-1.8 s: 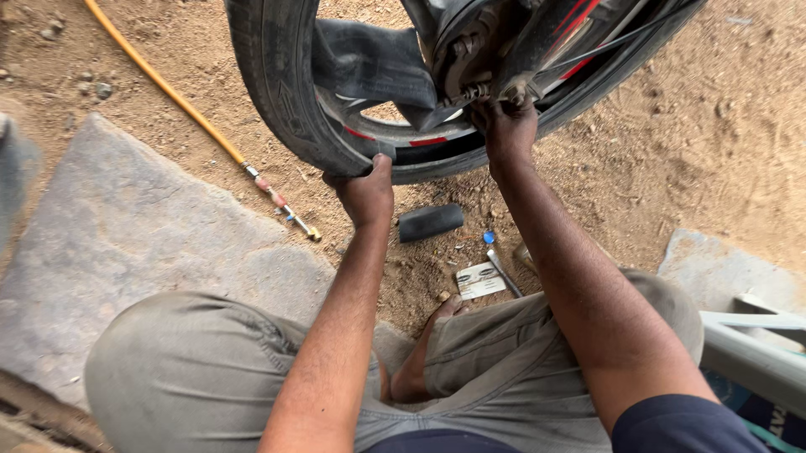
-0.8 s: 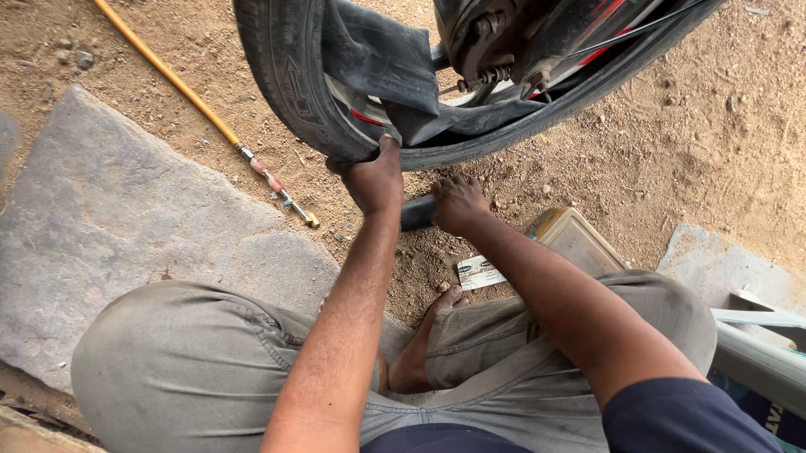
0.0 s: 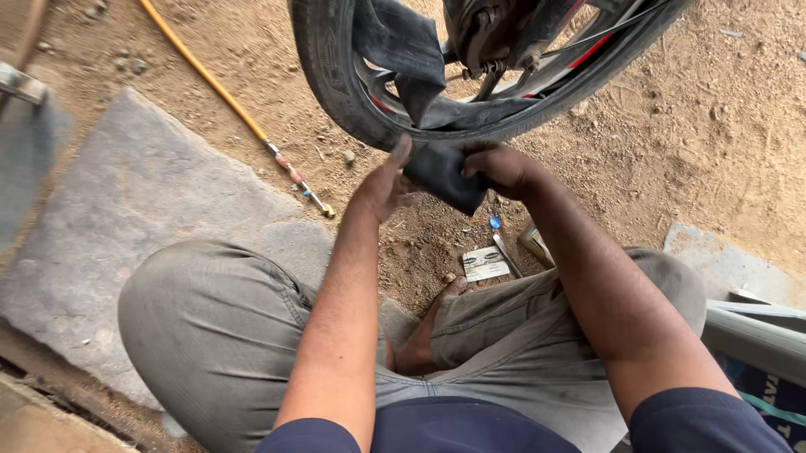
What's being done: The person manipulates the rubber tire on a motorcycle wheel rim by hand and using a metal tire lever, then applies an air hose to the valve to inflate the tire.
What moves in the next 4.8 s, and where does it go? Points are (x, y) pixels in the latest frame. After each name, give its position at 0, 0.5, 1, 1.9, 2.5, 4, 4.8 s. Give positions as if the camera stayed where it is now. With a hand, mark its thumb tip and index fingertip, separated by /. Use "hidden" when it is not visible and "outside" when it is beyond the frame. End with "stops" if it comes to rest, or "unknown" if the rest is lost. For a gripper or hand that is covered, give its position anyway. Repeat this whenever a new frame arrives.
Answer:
motorcycle wheel with black tire: (479, 48) (479, 48) (479, 48) (459, 56) (463, 52) (473, 47) (466, 51)
black inner tube: (405, 60) (405, 60) (405, 60) (403, 55) (399, 78) stops
black rubber patch piece: (443, 175) (444, 175) (420, 171) (469, 109) (442, 178) (511, 170) (446, 136)
left hand: (407, 139)/(418, 155) (424, 176)/(415, 169) (403, 171)/(409, 166) (387, 117)/(372, 151) (407, 134)/(378, 156) (408, 144)/(371, 158) (404, 138)/(369, 153)
right hand: (466, 172)/(449, 163) (460, 167)/(449, 157) (435, 194)/(433, 183) (463, 109)/(461, 105) (448, 173)/(439, 164) (520, 168)/(516, 157) (459, 134)/(452, 133)

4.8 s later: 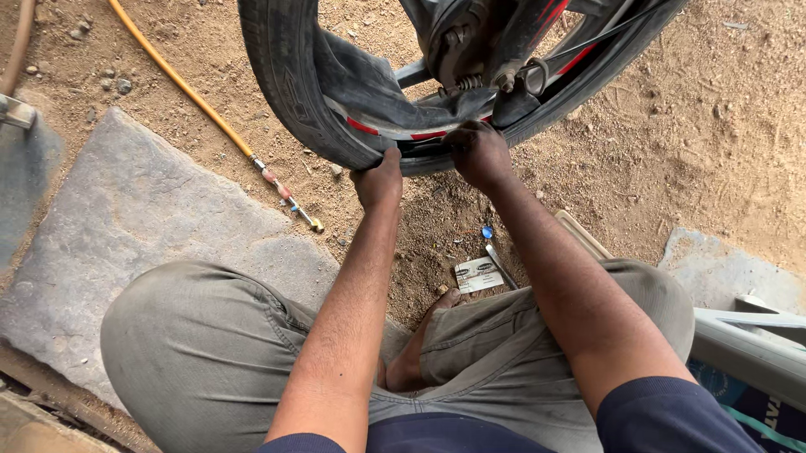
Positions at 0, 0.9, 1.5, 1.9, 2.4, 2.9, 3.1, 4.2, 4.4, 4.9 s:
motorcycle wheel with black tire: (451, 60) (448, 62) (458, 64) (462, 51) (476, 46) (479, 44) (475, 42) (472, 55) (466, 58) (474, 48)
black inner tube: (375, 94) (375, 94) (375, 94) (368, 94) (370, 96) (379, 79) (383, 75) (375, 86) (375, 86) (396, 104)
left hand: (393, 149)/(359, 163) (389, 148)/(356, 167) (436, 160)/(435, 145) (436, 177)/(437, 163) (433, 185)/(439, 163) (439, 189)/(441, 156) (439, 187)/(445, 156) (434, 158)/(438, 148) (434, 152)/(439, 144) (443, 156)/(453, 140)
right hand: (450, 142)/(442, 142) (437, 186)/(423, 163) (441, 174)/(437, 169) (529, 98)/(529, 94) (438, 137)/(444, 122) (423, 143)/(425, 122) (438, 136)/(450, 137) (491, 140)/(512, 140) (489, 152)/(482, 132) (516, 138)/(524, 131)

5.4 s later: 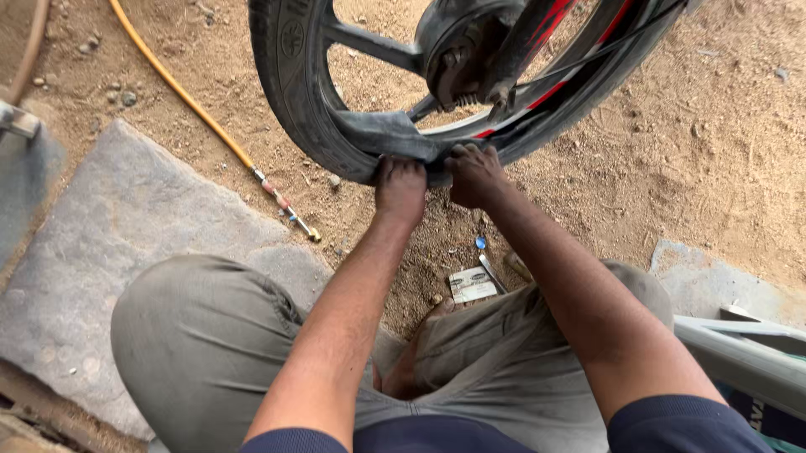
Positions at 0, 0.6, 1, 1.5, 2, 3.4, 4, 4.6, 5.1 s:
motorcycle wheel with black tire: (460, 69) (462, 71) (469, 71) (466, 73) (442, 74) (436, 69) (455, 79) stops
black inner tube: (390, 133) (379, 145) (386, 153) hidden hidden hidden hidden hidden hidden
left hand: (411, 187)/(409, 172) (450, 199)/(440, 163) (460, 204)/(447, 176) (434, 195)/(438, 182) (341, 145)/(344, 131) (363, 153)/(359, 150) (394, 172)/(392, 156) (391, 161)/(385, 158) (399, 169)/(398, 168)
right hand: (461, 185)/(447, 170) (396, 152)/(393, 132) (398, 167)/(400, 163) (445, 165)/(448, 157) (369, 189)/(386, 146) (367, 170)/(373, 151) (429, 186)/(434, 153) (431, 177)/(427, 161) (442, 188)/(448, 152)

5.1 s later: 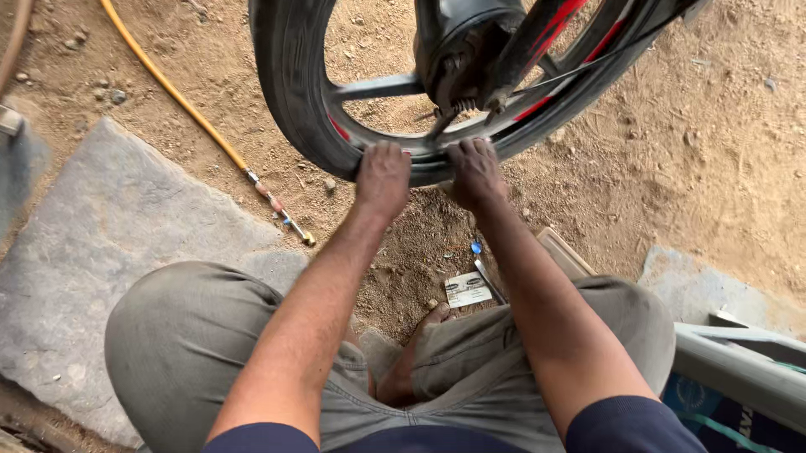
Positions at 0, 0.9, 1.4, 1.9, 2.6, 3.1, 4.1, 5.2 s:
motorcycle wheel with black tire: (456, 73) (447, 73) (428, 94) (437, 85) (513, 42) (516, 53) (505, 59) (489, 40)
metal tire lever: (489, 281) (489, 281) (485, 246) (490, 258) (480, 208) (431, 151) (425, 142) (314, 177)
left hand: (398, 171)/(396, 169) (405, 158)/(411, 148) (416, 107)/(386, 87) (336, 48)/(294, 28) (373, 137)/(333, 109) (374, 102)/(293, 30) (368, 106)/(310, 61) (355, 79)/(316, 49)
right hand: (441, 190)/(448, 152) (495, 155)/(479, 134) (491, 250)/(493, 249) (492, 266)/(500, 253) (435, 210)/(442, 226) (437, 187)/(436, 198) (439, 163)/(446, 191) (299, 226)/(299, 209)

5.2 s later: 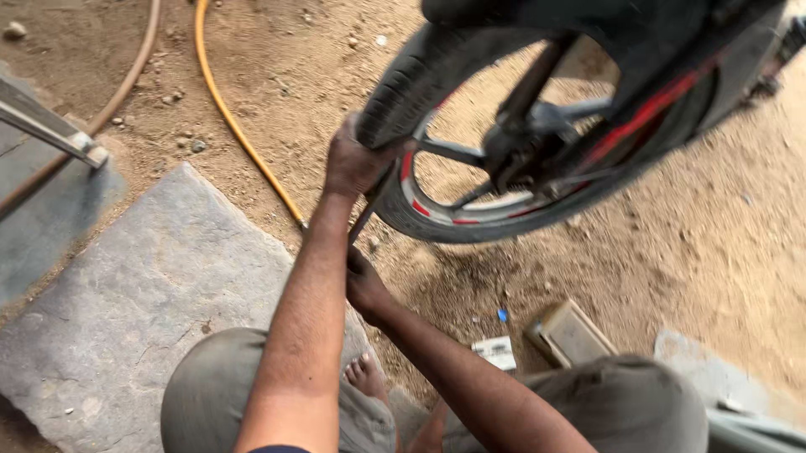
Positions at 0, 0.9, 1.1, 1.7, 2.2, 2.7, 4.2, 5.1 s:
motorcycle wheel with black tire: (529, 132) (499, 135) (500, 132) (502, 135) (514, 139) (503, 136) (510, 144) (505, 134)
metal tire lever: (363, 220) (485, 215) (483, 210) (436, 265) (394, 212) (429, 228) (442, 271) (480, 219)
left hand: (417, 145)/(384, 117) (407, 123)/(389, 98) (404, 122)/(386, 94) (407, 116)/(389, 78) (450, 82)/(387, 45) (381, 127)/(369, 124) (385, 131)/(367, 127) (390, 143)/(366, 124)
right hand: (330, 263)/(331, 247) (489, 224)/(509, 224) (493, 217)/(516, 217) (433, 292)/(437, 304) (331, 310)/(330, 294) (427, 247)/(427, 256) (443, 314)/(447, 327) (499, 232)/(510, 228)

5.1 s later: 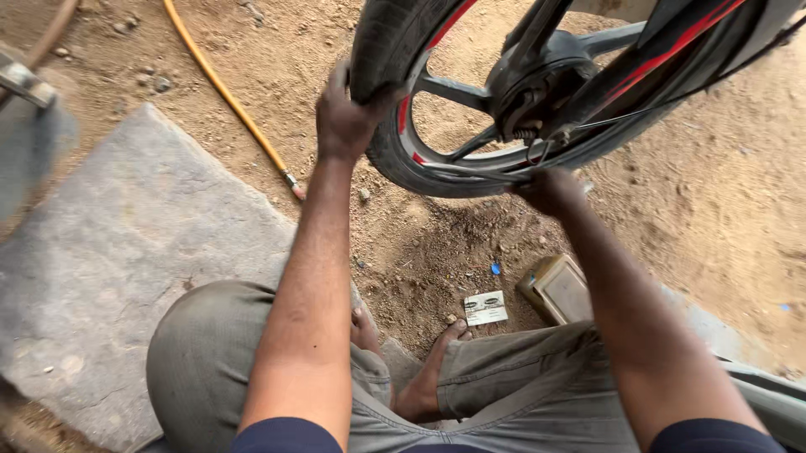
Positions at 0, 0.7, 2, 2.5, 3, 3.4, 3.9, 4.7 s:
motorcycle wheel with black tire: (535, 82) (554, 98) (538, 95) (560, 86) (536, 89) (538, 90) (527, 91) (532, 83)
metal tire lever: (485, 175) (401, 230) (435, 239) (389, 208) (493, 179) (507, 171) (451, 232) (419, 195)
left hand: (405, 89)/(371, 65) (435, 61)/(391, 37) (398, 84)/(373, 72) (433, 63)/(385, 44) (403, 75)/(369, 71) (401, 73)/(370, 69) (408, 59)/(369, 53) (398, 69)/(370, 70)
right hand: (505, 189)/(515, 185) (370, 276)/(369, 289) (428, 288)/(434, 302) (372, 265)/(376, 266) (532, 187)/(536, 183) (551, 178)/(562, 181) (466, 288)/(463, 281) (433, 232)/(433, 237)

